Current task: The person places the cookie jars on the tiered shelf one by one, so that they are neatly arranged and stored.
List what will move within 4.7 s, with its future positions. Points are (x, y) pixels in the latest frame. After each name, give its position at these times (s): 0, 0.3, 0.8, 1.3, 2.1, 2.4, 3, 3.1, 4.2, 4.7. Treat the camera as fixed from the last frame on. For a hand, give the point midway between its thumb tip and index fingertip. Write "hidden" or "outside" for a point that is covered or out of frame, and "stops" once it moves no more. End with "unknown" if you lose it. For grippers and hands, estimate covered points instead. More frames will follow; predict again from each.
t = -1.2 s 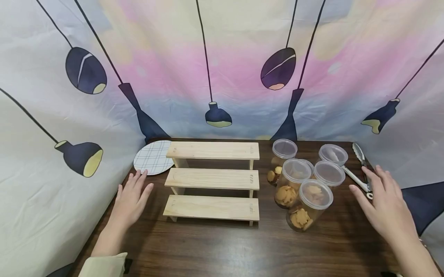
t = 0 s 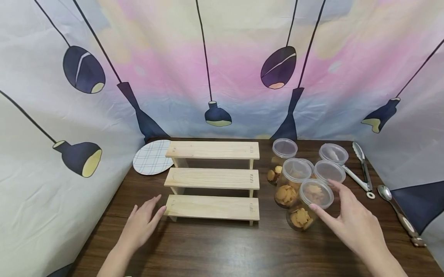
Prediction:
tall clear jar with a few mixed cookies: (309, 205) (309, 205) (309, 206) (305, 206) (293, 198) (287, 193) (270, 185) (267, 183) (222, 154) (203, 144)
right hand: (316, 193) (311, 193) (310, 193) (307, 192) (291, 184) (286, 179) (266, 169) (263, 168) (214, 136) (195, 124)

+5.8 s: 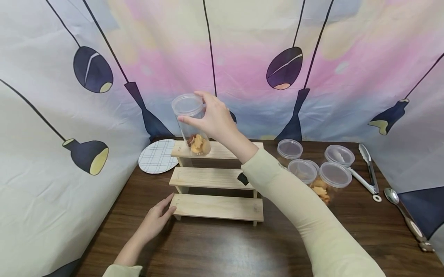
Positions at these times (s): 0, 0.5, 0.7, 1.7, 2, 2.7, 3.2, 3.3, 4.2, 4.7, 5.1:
right hand: (180, 104) (180, 102) (180, 101) (187, 105) (196, 117) (247, 156) (298, 165) (316, 165) (339, 176) (331, 177) (330, 178)

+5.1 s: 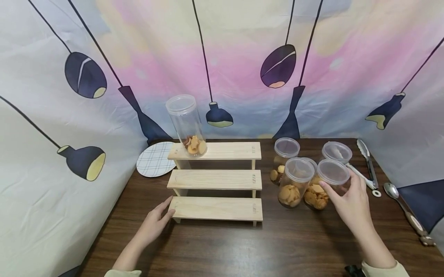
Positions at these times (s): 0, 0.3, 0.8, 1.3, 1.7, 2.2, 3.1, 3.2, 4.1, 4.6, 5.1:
tall clear jar of golden cookies: (325, 185) (326, 186) (332, 190) (337, 192) (326, 195) (293, 189) (261, 162) (259, 160) (241, 135) (236, 126) (235, 125)
right hand: (328, 176) (330, 177) (339, 179) (347, 179) (331, 183) (296, 176) (258, 146) (256, 144) (236, 116) (231, 106) (230, 104)

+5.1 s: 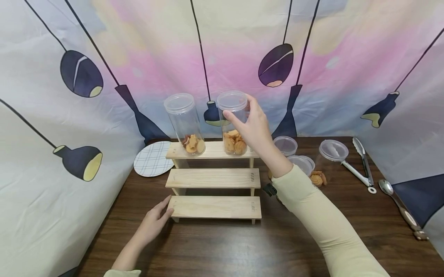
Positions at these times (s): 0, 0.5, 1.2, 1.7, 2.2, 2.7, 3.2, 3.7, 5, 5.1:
clear jar of round tan cookies: (301, 166) (301, 166) (301, 166) (301, 166) (301, 166) (290, 180) (291, 180) (291, 180) (289, 186) (289, 188)
right hand: (228, 103) (233, 102) (252, 122) (274, 145) (293, 163) (297, 171) (296, 171) (294, 172) stops

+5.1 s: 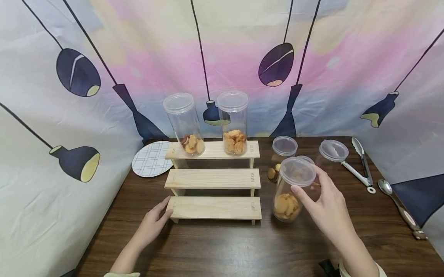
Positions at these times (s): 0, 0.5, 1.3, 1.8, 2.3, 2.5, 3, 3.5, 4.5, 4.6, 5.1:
clear jar of round tan cookies: (292, 190) (277, 192) (245, 188) (227, 182) (211, 172) (204, 168) (194, 163) (189, 160) stops
right hand: (297, 176) (280, 179) (244, 176) (225, 167) (206, 157) (199, 153) (187, 148) (182, 147) (179, 143) (179, 143) (185, 147)

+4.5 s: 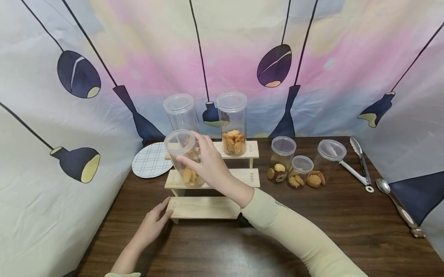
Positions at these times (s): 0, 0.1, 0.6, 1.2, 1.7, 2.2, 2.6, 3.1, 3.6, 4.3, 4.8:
right hand: (178, 144) (179, 143) (185, 147) (217, 166) (267, 151) (280, 146) (282, 145) (283, 145) (281, 146) (281, 144) (286, 141)

